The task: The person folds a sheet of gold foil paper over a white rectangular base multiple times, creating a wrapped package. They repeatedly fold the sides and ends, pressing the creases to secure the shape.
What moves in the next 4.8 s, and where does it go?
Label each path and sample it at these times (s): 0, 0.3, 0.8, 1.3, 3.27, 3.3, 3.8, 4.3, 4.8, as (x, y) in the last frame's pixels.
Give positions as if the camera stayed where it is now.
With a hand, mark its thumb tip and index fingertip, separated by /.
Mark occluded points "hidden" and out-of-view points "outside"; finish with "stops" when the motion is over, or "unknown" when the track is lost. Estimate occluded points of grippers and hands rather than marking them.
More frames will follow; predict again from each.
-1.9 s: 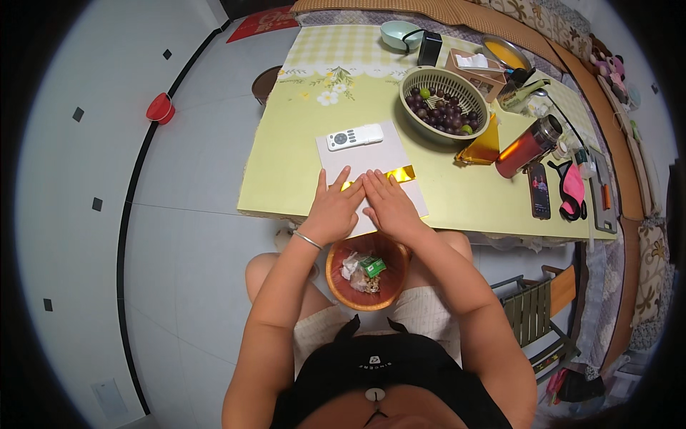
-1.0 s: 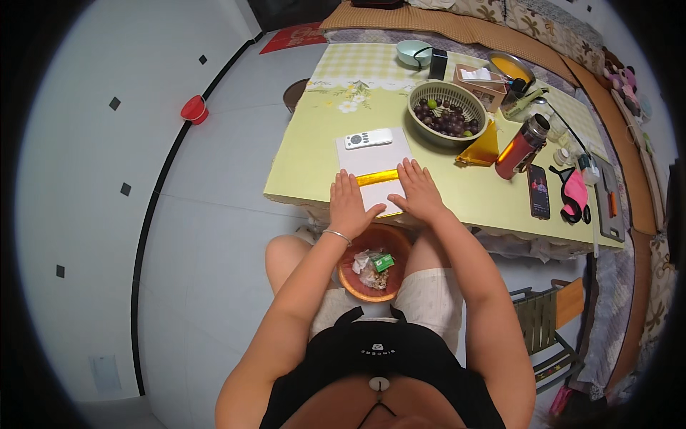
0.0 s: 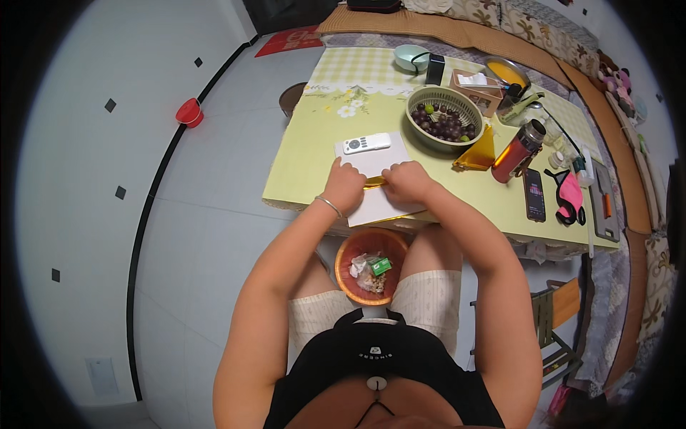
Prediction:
gold foil paper sheet: (374, 181) (380, 179) (375, 179) (381, 132) (379, 198) (380, 196) (375, 190) stops
left hand: (359, 186)/(355, 186) (366, 189)/(362, 189) (352, 187)/(350, 190) (368, 134)/(371, 133) (357, 200)/(353, 196) (356, 199)/(352, 194) (387, 222)/(372, 190) (391, 228)/(382, 192) (386, 232)/(368, 189)
right hand: (389, 185)/(392, 182) (390, 182)/(393, 179) (398, 176)/(398, 175) (408, 162)/(429, 132) (394, 189)/(400, 187) (395, 187)/(402, 186) (395, 179)/(404, 179) (399, 179)/(406, 169) (378, 221)/(385, 184)

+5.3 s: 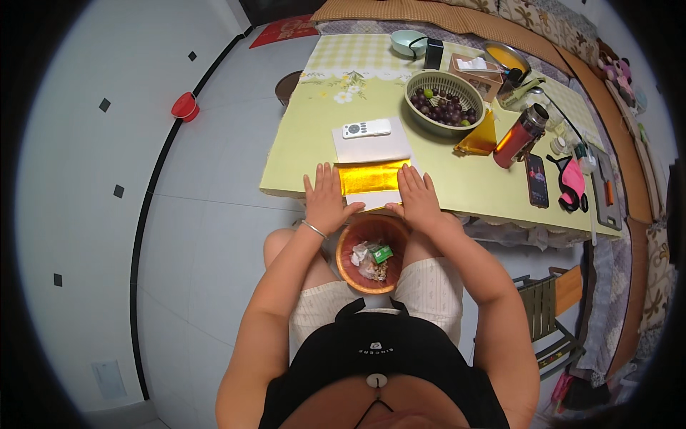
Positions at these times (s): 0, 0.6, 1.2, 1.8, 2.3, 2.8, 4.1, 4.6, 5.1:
gold foil paper sheet: (372, 177) (382, 179) (380, 177) (377, 178) (373, 182) (372, 182) (376, 183) (388, 186) (389, 186)
left hand: (362, 205)/(335, 169) (390, 199)/(382, 193) (384, 191)/(378, 197) (369, 201)/(368, 196) (345, 202)/(352, 195) (359, 184)/(356, 169) (364, 192)/(362, 184) (374, 181)/(374, 169) (386, 212)/(383, 177)
right hand: (386, 206)/(402, 171) (406, 189)/(408, 184) (389, 216)/(391, 184) (386, 225)/(381, 188) (397, 209)/(390, 194) (380, 190)/(386, 189) (385, 189)/(379, 168) (396, 170)/(382, 159) (401, 183)/(397, 159)

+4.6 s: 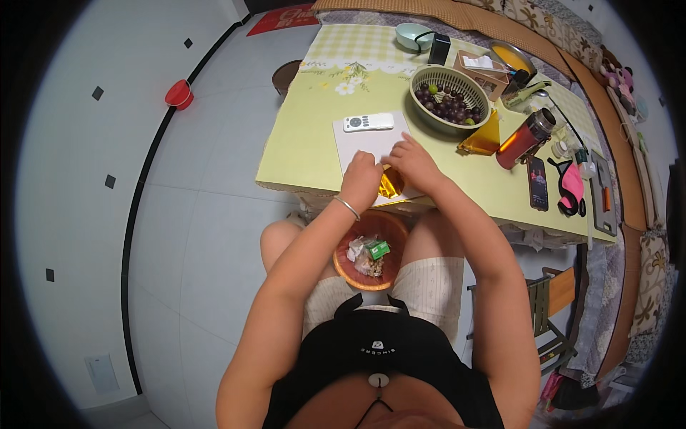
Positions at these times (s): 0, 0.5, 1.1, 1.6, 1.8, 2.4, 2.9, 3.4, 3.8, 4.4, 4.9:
gold foil paper sheet: (389, 182) (391, 181) (387, 181) (385, 183) (388, 182) (383, 148) (367, 132) (368, 138) (375, 143) (379, 145) (490, 113)
left hand: (375, 176)/(376, 163) (387, 209)/(385, 172) (378, 237)/(394, 195) (362, 197)/(366, 174) (362, 190)/(370, 175) (353, 161)/(352, 159) (336, 144)/(337, 141) (336, 149)/(336, 141) (340, 155)/(345, 151) (343, 154)/(346, 155) (348, 152)/(351, 149)
right hand: (399, 166)/(385, 154) (403, 179)/(399, 155) (396, 196)/(400, 154) (407, 197)/(403, 162) (413, 194)/(405, 166) (415, 160)/(418, 153) (404, 143)/(407, 138) (405, 151)/(404, 141) (406, 157)/(402, 155) (412, 157)/(407, 158) (480, 146)/(478, 145)

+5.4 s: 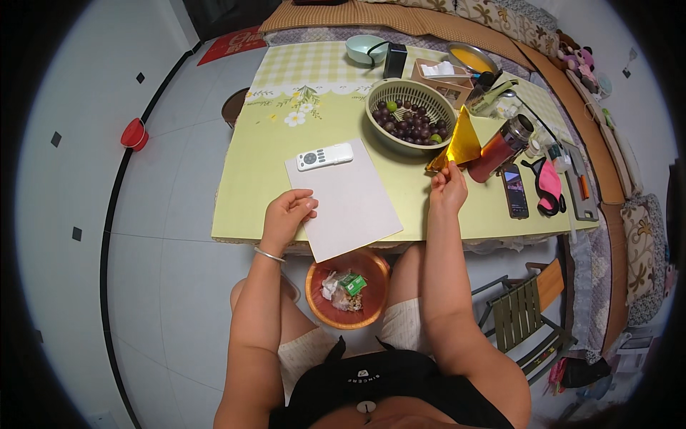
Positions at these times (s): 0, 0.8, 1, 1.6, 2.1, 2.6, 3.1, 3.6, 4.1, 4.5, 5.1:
gold foil paper sheet: (462, 140) (458, 147) (458, 147) (451, 152) stops
left hand: (311, 202)/(311, 193) (313, 210)/(312, 199) (314, 215)/(312, 203) (352, 268)/(348, 235) (342, 250)/(341, 243) (329, 215)/(327, 213) (305, 211)/(292, 190) (307, 208)/(305, 200) (344, 233)/(344, 207) (334, 247)/(324, 210) (301, 192)/(297, 185)
right hand: (453, 162)/(451, 163) (447, 159)/(444, 162) (448, 159)/(443, 165) (456, 161)/(459, 153) (396, 186)/(392, 178) (386, 207)/(383, 195) (374, 181)/(382, 179) (375, 182)/(380, 180) (374, 185)/(372, 176) (355, 227)/(369, 186) (378, 175)/(381, 159)

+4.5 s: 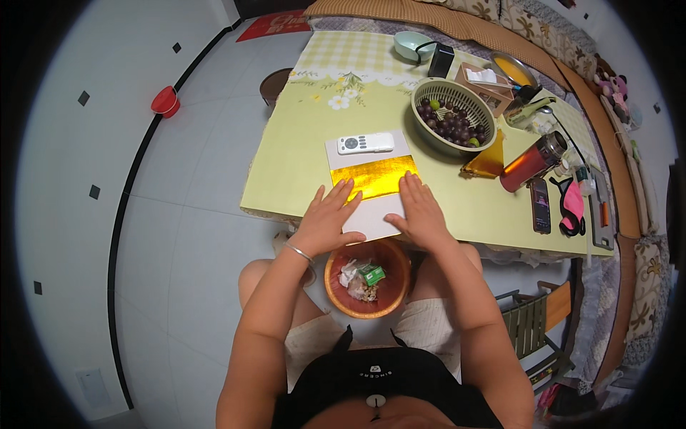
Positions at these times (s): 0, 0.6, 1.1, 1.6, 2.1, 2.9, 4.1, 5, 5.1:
left hand: (362, 233)/(358, 196) (336, 175)/(333, 167) (330, 169)/(330, 171) (333, 168)/(330, 167) (341, 182)/(341, 187) (341, 200)/(336, 198) (399, 222)/(369, 179) (359, 201)/(357, 198) (358, 200)/(355, 197)
right hand: (386, 217)/(404, 179) (414, 170)/(418, 154) (415, 172)/(422, 154) (414, 171)/(418, 154) (417, 163)/(416, 169) (415, 182)/(420, 188) (393, 213)/(403, 177) (397, 188)/(398, 186) (396, 188)/(397, 186)

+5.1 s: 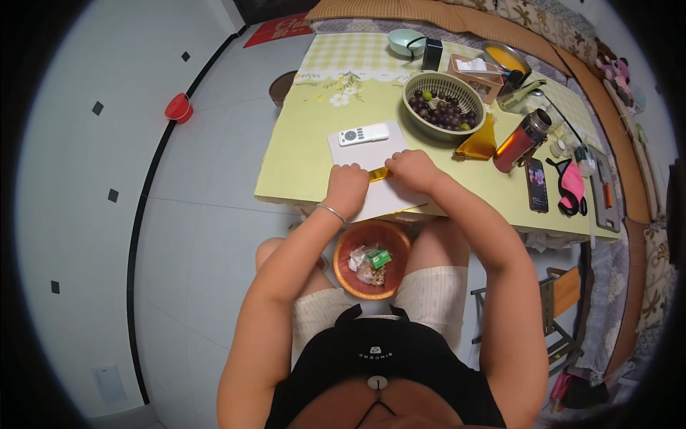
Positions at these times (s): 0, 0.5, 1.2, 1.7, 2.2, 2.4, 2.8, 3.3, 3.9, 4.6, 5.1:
gold foil paper sheet: (376, 174) (375, 166) (379, 158) (373, 125) (371, 189) (382, 181) (376, 188) stops
left hand: (360, 185)/(357, 183) (366, 178)/(363, 178) (367, 160)/(367, 162) (354, 122)/(362, 115) (356, 177)/(359, 178) (386, 224)/(377, 206) (360, 211)/(356, 208) (356, 186)/(350, 177) (391, 220)/(379, 181) (389, 230)/(386, 186) (361, 219)/(345, 178)
right hand: (394, 173)/(395, 171) (381, 174)/(381, 169) (388, 160)/(388, 162) (397, 158)/(425, 114) (407, 199)/(403, 193) (400, 208)/(401, 208) (395, 207)/(395, 204) (403, 180)/(411, 178) (404, 175)/(413, 175) (366, 214)/(384, 175) (396, 210)/(410, 180)

